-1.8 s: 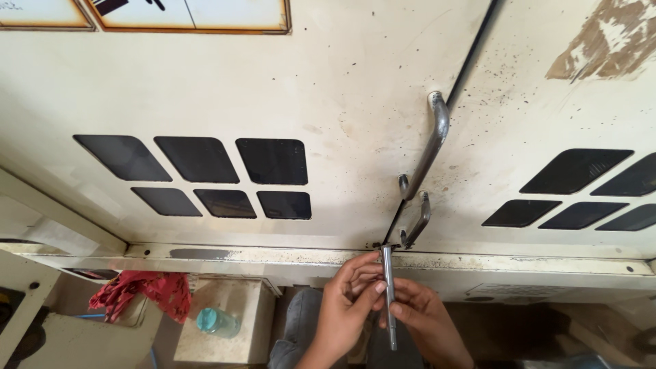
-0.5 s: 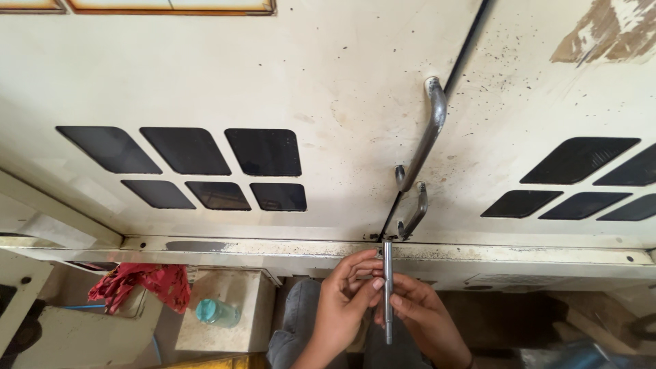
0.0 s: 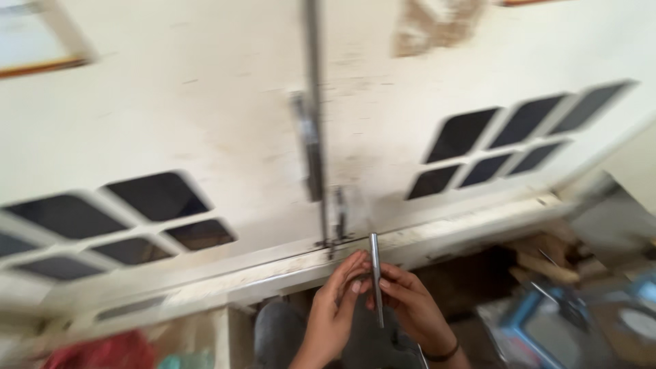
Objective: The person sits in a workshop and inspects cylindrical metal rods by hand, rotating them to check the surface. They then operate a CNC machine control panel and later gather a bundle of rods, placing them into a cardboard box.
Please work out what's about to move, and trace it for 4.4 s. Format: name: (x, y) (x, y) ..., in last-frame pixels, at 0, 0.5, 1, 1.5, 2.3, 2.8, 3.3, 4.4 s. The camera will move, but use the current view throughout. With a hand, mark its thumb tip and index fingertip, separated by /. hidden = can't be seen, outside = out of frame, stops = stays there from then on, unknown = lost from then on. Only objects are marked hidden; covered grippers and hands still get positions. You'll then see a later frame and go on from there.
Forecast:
steel rod: (377, 279) (511, 332) outside outside stops
left hand: (360, 283)/(362, 253) (496, 323)/(504, 298) outside/(530, 368) (492, 357)/(500, 357) (469, 346)/(478, 346) (468, 336)/(477, 335) (477, 343)/(488, 343) (490, 360)/(502, 365)
right hand: (382, 279)/(364, 263) (515, 328)/(504, 318) outside outside outside outside outside outside

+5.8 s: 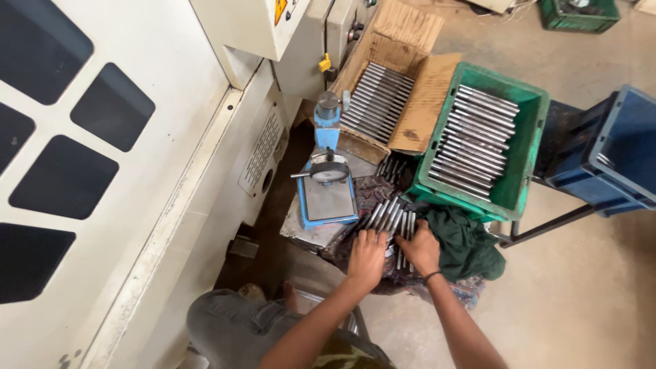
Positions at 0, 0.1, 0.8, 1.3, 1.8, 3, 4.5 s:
bundle of steel rods: (394, 220) (394, 220) (401, 243) (413, 243) (348, 264) (347, 266) (341, 264)
small black notched gauge plate: (384, 246) (378, 241) (329, 202) stops
left hand: (381, 250)/(383, 238) (381, 249)/(383, 239) (328, 205)/(318, 194) (339, 223)/(335, 219) (341, 244)/(352, 252) (343, 253)/(350, 249) (336, 251)/(343, 248)
right hand: (397, 237)/(418, 222) (397, 237)/(418, 222) (393, 235)/(417, 228) (401, 231)/(413, 233) (374, 244)/(372, 239) (366, 223)/(405, 194) (410, 218)/(412, 220)

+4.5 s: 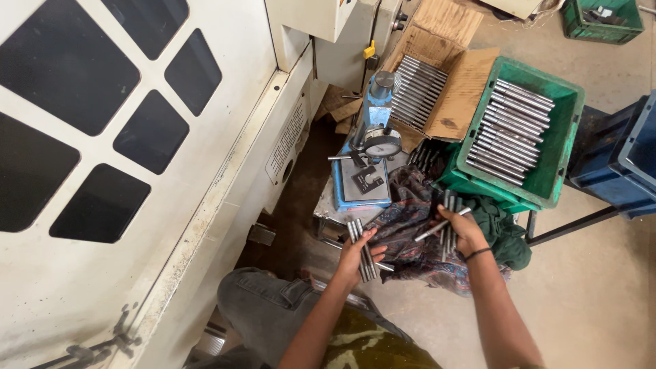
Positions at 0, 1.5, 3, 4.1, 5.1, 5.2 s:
bundle of steel rods: (362, 250) (338, 258) (314, 263) (327, 263) (337, 264) (339, 267)
left hand: (366, 232)/(371, 230) (340, 237)/(344, 228) (308, 248)/(317, 237) (270, 264)/(308, 247) (332, 267)/(332, 256) (315, 265)/(330, 257)
right hand: (438, 206)/(440, 210) (346, 246)/(339, 226) (333, 258)/(325, 228) (334, 261)/(321, 227) (348, 268)/(333, 229) (352, 269)/(335, 231)

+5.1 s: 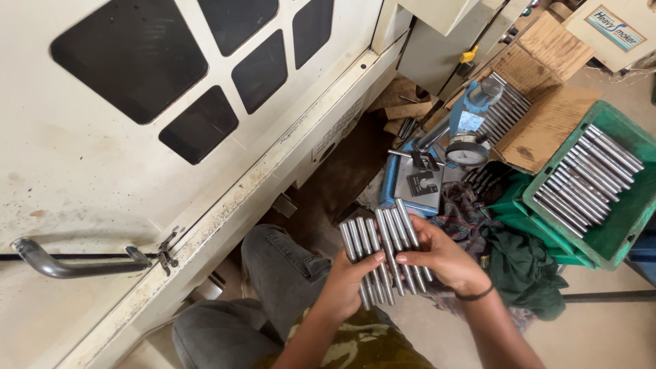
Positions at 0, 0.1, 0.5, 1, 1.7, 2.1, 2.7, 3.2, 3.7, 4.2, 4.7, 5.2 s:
bundle of steel rods: (384, 253) (387, 256) (388, 266) (386, 269) (381, 269) (378, 272) (365, 278) (360, 279) (360, 285) (359, 286) (356, 286) (352, 287)
left hand: (379, 254)/(380, 243) (365, 246)/(379, 244) (325, 243)/(380, 248) (325, 248)/(376, 250) (316, 249)/(372, 257) (307, 252)/(370, 258) (301, 260)/(359, 258) (302, 256)/(359, 253) (305, 261)/(360, 263) (305, 258)/(360, 262) (299, 262)/(352, 262) (291, 266)/(343, 265)
right hand: (396, 260)/(389, 219) (402, 262)/(392, 220) (410, 272)/(399, 225) (408, 274)/(398, 223) (402, 275)/(393, 218) (408, 275)/(395, 219) (408, 275)/(392, 224) (391, 256)/(379, 226) (391, 259)/(375, 244) (395, 265)/(378, 247) (388, 269)/(379, 255) (384, 264)/(372, 255)

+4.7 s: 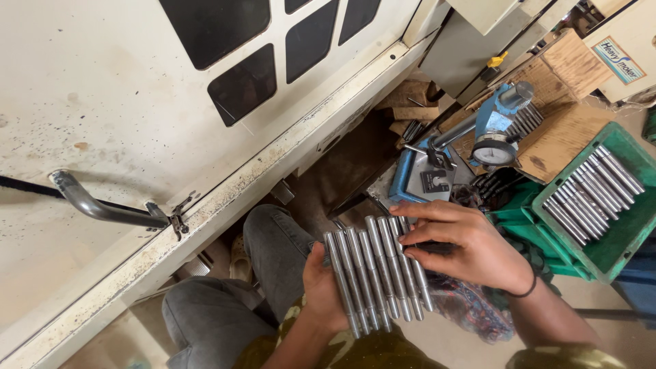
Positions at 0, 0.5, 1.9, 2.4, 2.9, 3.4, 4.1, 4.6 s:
bundle of steel rods: (376, 272) (372, 272) (365, 273) (361, 271) stops
left hand: (318, 243)/(373, 248) (309, 245)/(364, 250) (301, 242)/(367, 242) (297, 237)/(379, 220) (297, 243)/(369, 228) (306, 242)/(362, 241) stops
right hand: (411, 257)/(404, 242) (406, 253)/(396, 242) (397, 240)/(390, 230) (402, 250)/(393, 237) (395, 254)/(393, 236) (386, 248)/(388, 235) stops

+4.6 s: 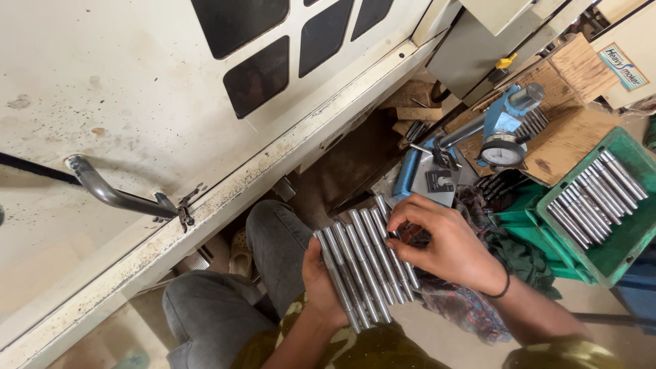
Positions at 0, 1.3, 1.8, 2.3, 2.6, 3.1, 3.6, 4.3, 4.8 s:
bundle of steel rods: (365, 265) (361, 266) (360, 267) (355, 268) (351, 266) (352, 267) (348, 265) (354, 266) (355, 266)
left hand: (314, 237)/(371, 237) (296, 238)/(376, 213) (298, 241)/(370, 214) (293, 242)/(365, 208) (289, 242)/(361, 205) (292, 242)/(363, 206) (287, 240)/(360, 204) (294, 238)/(367, 205) (304, 239)/(368, 220)
right hand: (391, 244)/(395, 232) (403, 251)/(397, 238) (389, 255)/(395, 238) (389, 243)/(388, 236) (387, 249)/(384, 237) (380, 248)/(384, 238) (385, 239)/(390, 241) (444, 217)/(454, 205) (367, 273)/(364, 231)

